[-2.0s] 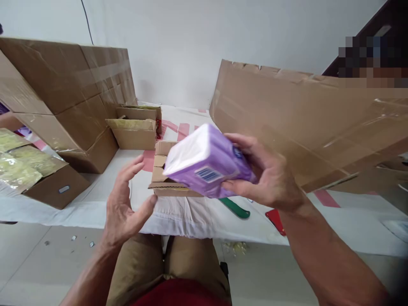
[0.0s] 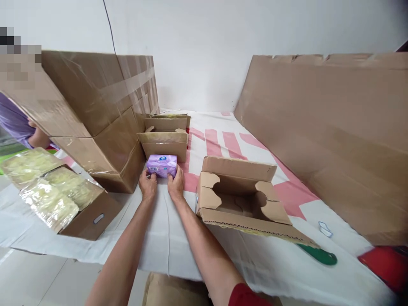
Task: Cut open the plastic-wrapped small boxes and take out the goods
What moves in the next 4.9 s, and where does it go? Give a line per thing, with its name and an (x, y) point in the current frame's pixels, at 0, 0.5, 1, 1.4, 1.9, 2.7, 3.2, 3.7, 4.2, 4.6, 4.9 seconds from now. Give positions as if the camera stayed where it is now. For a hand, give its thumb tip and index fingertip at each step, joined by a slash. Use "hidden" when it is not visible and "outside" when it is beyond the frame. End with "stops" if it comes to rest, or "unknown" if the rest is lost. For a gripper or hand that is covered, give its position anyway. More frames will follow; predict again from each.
small plastic-wrapped cardboard box: (239, 200) (239, 200) (239, 200) (242, 205) (243, 204) (167, 187) (156, 178) (162, 160) (170, 132) stops
left hand: (153, 173)/(152, 169) (157, 180)/(148, 170) (200, 226)/(193, 197) (216, 204)/(200, 179) (210, 203)/(205, 190) (138, 193)/(138, 191) (150, 203)/(138, 195) (168, 175)/(164, 182) (172, 145)/(168, 146) (186, 151)/(182, 150) (152, 276)/(151, 249)
right hand: (169, 174)/(174, 164) (160, 201)/(164, 181) outside (276, 231)/(271, 210) (277, 212)/(269, 188) (189, 188)/(189, 169) (177, 196)/(182, 173) (180, 180)/(182, 165) (182, 147)/(183, 142) (189, 159)/(186, 153) (171, 191)/(166, 191)

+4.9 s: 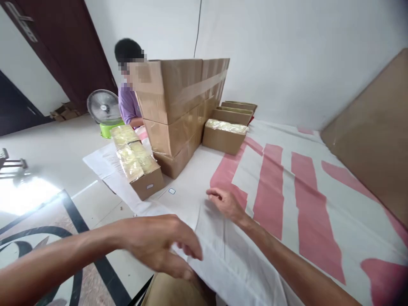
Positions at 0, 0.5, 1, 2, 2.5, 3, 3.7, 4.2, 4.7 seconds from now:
small plastic-wrapped cardboard box: (142, 170) (140, 172) (236, 239) (292, 276) (284, 275) (287, 274) (282, 273) (289, 278) (300, 294)
green utility knife: outside outside outside outside (281, 250) (322, 280) (327, 287) outside outside
left hand: (183, 254)/(186, 233) (132, 183)/(139, 177) unknown
right hand: (209, 194)/(204, 192) (153, 177)/(155, 173) (309, 259)/(256, 232) outside (297, 259)/(288, 261) outside outside outside outside

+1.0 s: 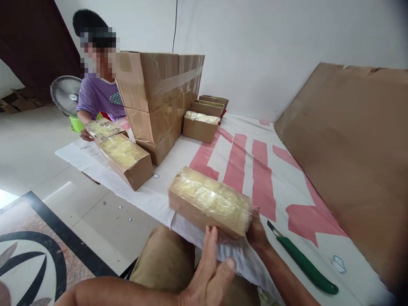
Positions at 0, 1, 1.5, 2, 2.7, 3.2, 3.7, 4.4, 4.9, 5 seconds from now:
small plastic-wrapped cardboard box: (210, 202) (244, 215) (239, 215) (241, 215) (238, 215) (241, 215) (246, 220) (245, 226) (242, 217) (241, 216)
green utility knife: (303, 261) (321, 251) (238, 200) (259, 212) (261, 214) (345, 243) (325, 276) stops
teal and white wet wipes pack: hidden hidden hidden hidden hidden hidden (239, 218) (228, 211) (234, 203) (233, 204)
right hand: (253, 201)/(225, 195) (326, 256)/(312, 245) (245, 202)/(242, 206) (293, 225)/(281, 231) (280, 225)/(270, 225) (341, 244)/(317, 232) (328, 247)/(309, 236) (237, 228)/(226, 199) (234, 216)/(224, 191) (237, 213)/(226, 191)

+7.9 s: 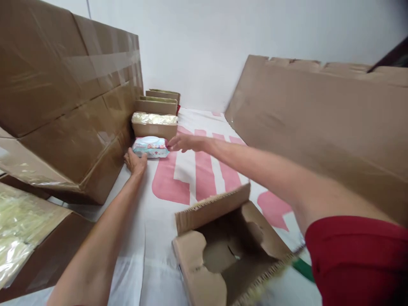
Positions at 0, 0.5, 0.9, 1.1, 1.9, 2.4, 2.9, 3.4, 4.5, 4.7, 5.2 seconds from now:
small plastic-wrapped cardboard box: (229, 253) (229, 253) (156, 168) (144, 151) (149, 135) stops
small plastic-wrapped cardboard box: (35, 238) (35, 238) (35, 238) (35, 238) (35, 238) (35, 238) (39, 240) (215, 241) (225, 265) (217, 270) (228, 280)
green utility knife: (303, 269) (303, 269) (303, 269) (303, 269) (303, 269) (303, 269) (303, 269) (303, 269) (316, 260) (224, 252) (240, 249)
teal and white wet wipes pack: (151, 147) (155, 155) hidden hidden hidden hidden hidden hidden hidden hidden hidden
left hand: (146, 153)/(133, 146) outside/(159, 243) (132, 189)/(126, 181) (137, 174)/(122, 167) (163, 156)/(150, 150) outside/(62, 291) unknown
right hand: (169, 152)/(168, 146) (290, 266)/(255, 219) (179, 184)/(179, 167) (166, 171)/(168, 156) (171, 171)/(172, 159) (162, 174)/(160, 170) (95, 200)/(84, 203) (253, 210)/(224, 210) (321, 264)/(296, 249) (236, 258)/(227, 255) (280, 263)/(262, 270)

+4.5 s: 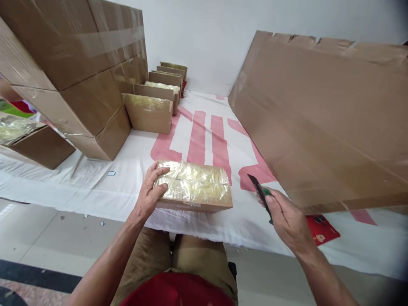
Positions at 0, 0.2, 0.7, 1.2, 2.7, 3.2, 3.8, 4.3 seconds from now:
small plastic-wrapped cardboard box: (193, 186) (186, 187) (191, 189) (198, 193) (188, 193) (218, 224) stops
green utility knife: (263, 196) (194, 180) (207, 181) hidden hidden (266, 215) stops
white printed snack pouches: hidden hidden hidden hidden (184, 180) (244, 160) (157, 162) (220, 26)
left hand: (164, 184)/(168, 170) (162, 187)/(165, 166) (162, 188)/(164, 166) (161, 187)/(160, 165) (172, 198)/(161, 178) (172, 197)/(154, 176) (152, 199)/(153, 176) (141, 107)/(126, 78)
right hand: (264, 196)/(253, 191) (201, 182)/(198, 186) (229, 186)/(218, 192) unknown

